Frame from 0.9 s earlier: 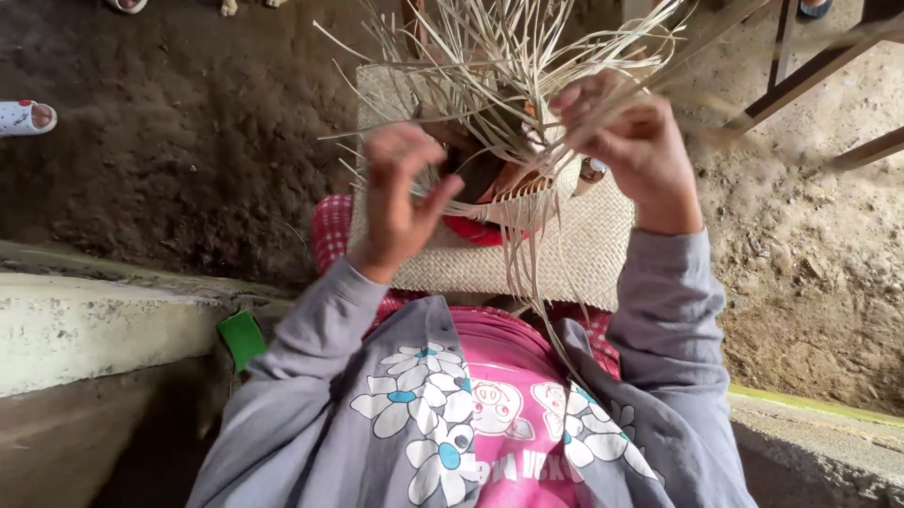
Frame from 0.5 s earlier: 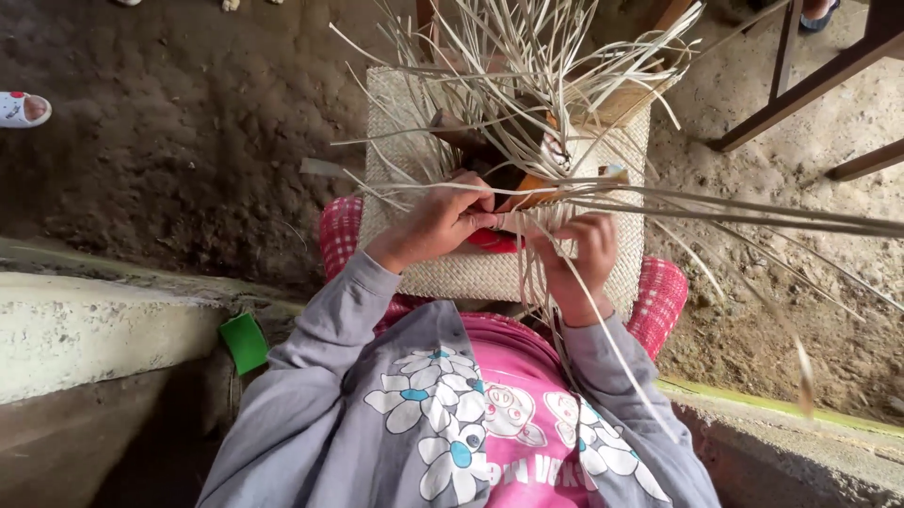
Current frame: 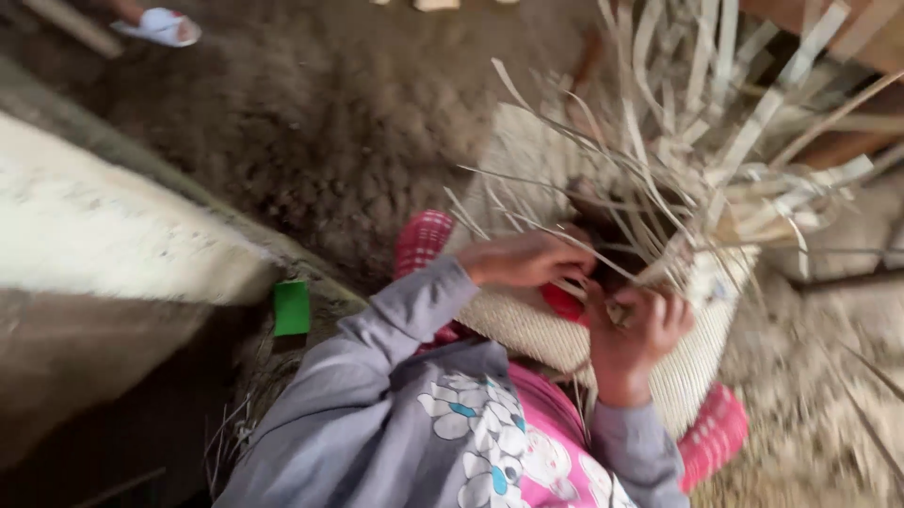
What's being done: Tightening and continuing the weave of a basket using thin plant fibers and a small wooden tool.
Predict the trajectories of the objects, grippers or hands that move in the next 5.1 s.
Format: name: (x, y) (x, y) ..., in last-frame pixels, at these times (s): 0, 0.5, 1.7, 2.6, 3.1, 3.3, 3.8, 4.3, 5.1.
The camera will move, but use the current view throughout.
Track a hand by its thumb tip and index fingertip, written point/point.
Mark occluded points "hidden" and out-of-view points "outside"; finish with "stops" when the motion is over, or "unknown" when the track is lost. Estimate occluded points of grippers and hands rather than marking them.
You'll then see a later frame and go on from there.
partly woven basket with loose plant fibers: (636, 261) (637, 246) (656, 258) (683, 264) (638, 268) (652, 278) (657, 272) (648, 275) (620, 261)
left hand: (587, 279)/(593, 270) (555, 230)/(555, 215) (662, 395)/(663, 396) (675, 337)/(686, 336) (709, 215)/(704, 210) (722, 247)/(692, 206) (660, 340)/(628, 322) (618, 308)/(605, 312) (597, 280)/(579, 289)
right hand: (595, 283)/(622, 302) (614, 282)/(631, 314) (676, 292)/(676, 289) (737, 343)/(770, 343) (727, 408)/(685, 389) (562, 415)/(535, 393) (676, 293)/(686, 272) (670, 271)/(675, 267) (643, 296)/(640, 292)

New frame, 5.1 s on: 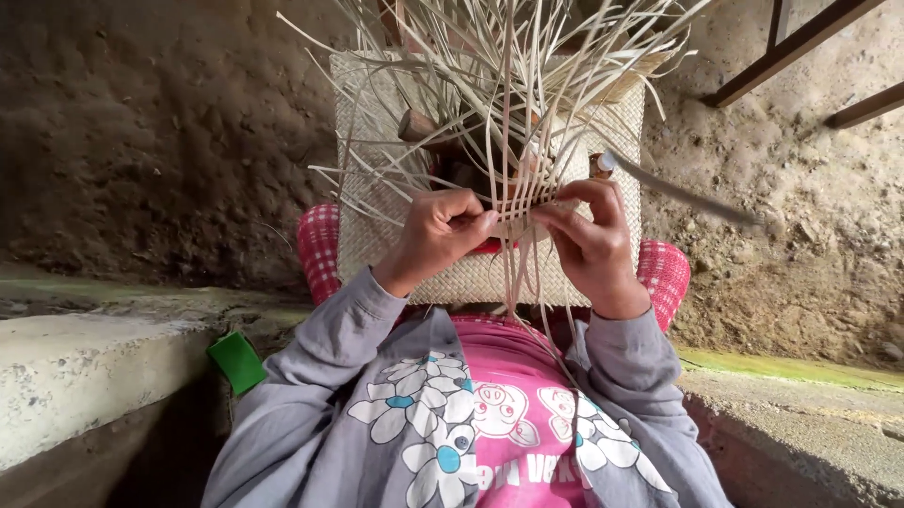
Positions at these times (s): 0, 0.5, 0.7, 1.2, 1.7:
partly woven basket with loose plant fibers: (508, 186) (524, 190) (519, 191) (519, 191) (530, 180)
left hand: (493, 217)/(480, 234) (453, 237)/(449, 245) (363, 205)/(365, 201) (384, 355)/(403, 324) (522, 242)/(546, 243)
right hand: (546, 210)/(539, 210) (564, 215)/(557, 204) (601, 214)/(607, 196) (605, 219)/(602, 199) (560, 223)/(568, 215)

